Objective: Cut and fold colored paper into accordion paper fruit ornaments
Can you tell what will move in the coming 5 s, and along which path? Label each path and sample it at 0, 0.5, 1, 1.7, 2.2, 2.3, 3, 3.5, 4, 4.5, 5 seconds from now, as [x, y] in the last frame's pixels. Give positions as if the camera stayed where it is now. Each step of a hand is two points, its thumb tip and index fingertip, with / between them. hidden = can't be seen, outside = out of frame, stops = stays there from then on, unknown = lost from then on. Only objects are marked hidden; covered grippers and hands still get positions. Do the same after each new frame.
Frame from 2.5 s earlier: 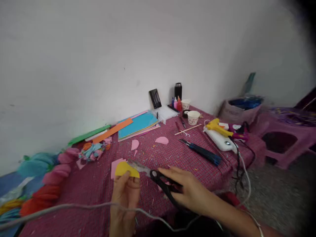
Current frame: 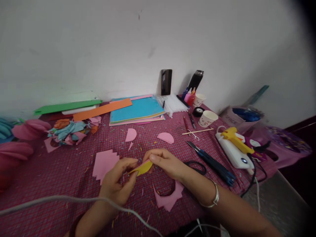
yellow semicircle template: [143, 168] [147, 167] [141, 164] [145, 177] [139, 166] [140, 165] [140, 165] [130, 160] [137, 167] [150, 144] [153, 143]
pink paper semicircle bunch: hidden hidden hidden [140, 168] hidden hidden hidden hidden hidden [125, 142] [127, 138]
left hand: [138, 174]/[137, 162] [139, 175]/[146, 170] [141, 169]/[140, 164] [142, 168]/[141, 169] [130, 168]/[135, 161] [132, 167]/[137, 157] [133, 167]/[134, 154] [134, 158]/[132, 156] [140, 167]/[140, 165] [128, 140]/[126, 137] [154, 137]/[152, 143]
right hand: [150, 158]/[145, 166] [150, 155]/[144, 165] [142, 161]/[146, 164] [144, 170]/[146, 172] [141, 165]/[148, 170] stops

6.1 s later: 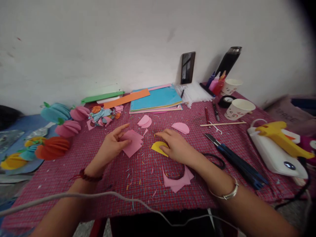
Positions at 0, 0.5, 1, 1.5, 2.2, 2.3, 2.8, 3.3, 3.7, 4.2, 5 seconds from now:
yellow semicircle template: [159, 147] hidden hidden hidden hidden hidden hidden hidden [146, 146] [146, 146] hidden
stack of pink paper rectangles: [132, 143] [145, 147] [140, 151] [134, 146] [134, 144] [134, 145] [134, 147] [136, 147] [136, 141] [121, 140] [119, 139]
thin stack of pink paper rectangles: hidden hidden hidden hidden hidden hidden hidden hidden hidden [150, 129] [138, 149]
left hand: [132, 141]/[129, 124] [138, 151]/[146, 136] [130, 152]/[134, 147] [131, 148]/[131, 151] [132, 149]/[139, 138] [132, 148]/[139, 138] [133, 152]/[140, 142] [135, 152]/[137, 138] [136, 148]/[136, 134] [117, 139]/[116, 130] [135, 151]/[135, 156]
right hand: [162, 146]/[155, 136] [151, 155]/[145, 141] [149, 156]/[144, 150] [145, 149]/[142, 147] [131, 150]/[137, 147] [131, 151]/[137, 147] [131, 152]/[137, 150] [140, 148]/[138, 149] [147, 146]/[148, 150] [152, 129]/[153, 131] [147, 149]/[146, 152]

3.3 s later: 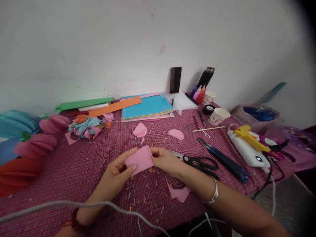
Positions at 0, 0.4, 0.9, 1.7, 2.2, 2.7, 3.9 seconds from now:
yellow semicircle template: hidden [159, 158] [159, 158] hidden hidden hidden [157, 152]
stack of pink paper rectangles: [140, 160] [139, 153] [118, 153] stops
thin stack of pink paper rectangles: hidden hidden [153, 138] [139, 162] [140, 159] [142, 160] [125, 154]
left hand: [140, 166]/[138, 150] [140, 161]/[135, 145] [114, 152]/[110, 142] [136, 164]/[135, 170] [137, 161]/[131, 169] [136, 158]/[137, 165] [126, 156]/[125, 152]
right hand: [144, 161]/[141, 162] [150, 157]/[153, 162] [156, 139]/[156, 140] [149, 160]/[148, 164] [147, 157]/[152, 158] [148, 160]/[152, 158] [158, 153]/[158, 154]

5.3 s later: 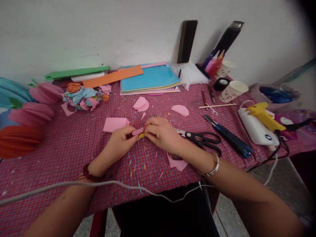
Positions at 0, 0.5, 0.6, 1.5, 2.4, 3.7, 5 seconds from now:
thin stack of pink paper rectangles: [138, 132] [138, 131] [139, 131] [143, 128] stops
left hand: [139, 136]/[138, 139] [136, 138]/[139, 138] [140, 138]/[139, 138] [139, 134]/[135, 139] [138, 134]/[136, 138] [136, 135]/[131, 140] [133, 135]/[132, 139]
right hand: [144, 134]/[146, 136] [145, 133]/[146, 136] [144, 133]/[146, 136] [157, 130]/[157, 130] [154, 130]/[156, 132] [154, 132]/[154, 131] [153, 130]/[157, 132]

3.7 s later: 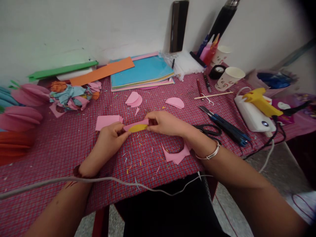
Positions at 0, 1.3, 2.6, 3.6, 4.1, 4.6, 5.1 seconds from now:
left hand: [130, 132]/[125, 137] [127, 133]/[127, 137] [130, 133]/[127, 137] [129, 127]/[128, 129] [126, 132]/[130, 136] [132, 133]/[134, 127] [133, 134]/[133, 135]

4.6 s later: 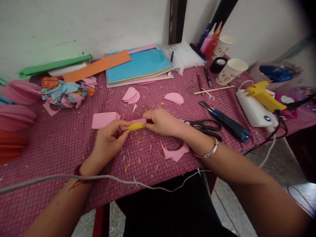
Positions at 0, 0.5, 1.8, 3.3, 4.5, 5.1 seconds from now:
yellow semicircle template: [136, 126] [137, 128] [135, 124] [127, 129] [125, 131] [128, 134]
thin stack of pink paper rectangles: [134, 122] [136, 123] [133, 120] [124, 121] [121, 123] [129, 126]
left hand: [129, 131]/[131, 125] [130, 131]/[130, 133] [129, 129]/[126, 134] [125, 128]/[127, 127] [124, 130]/[124, 126] [124, 125]/[130, 128]
right hand: [146, 124]/[148, 126] [145, 125]/[150, 127] [146, 123]/[149, 126] [138, 116]/[141, 133] [133, 136]/[142, 138] [132, 137]/[132, 136]

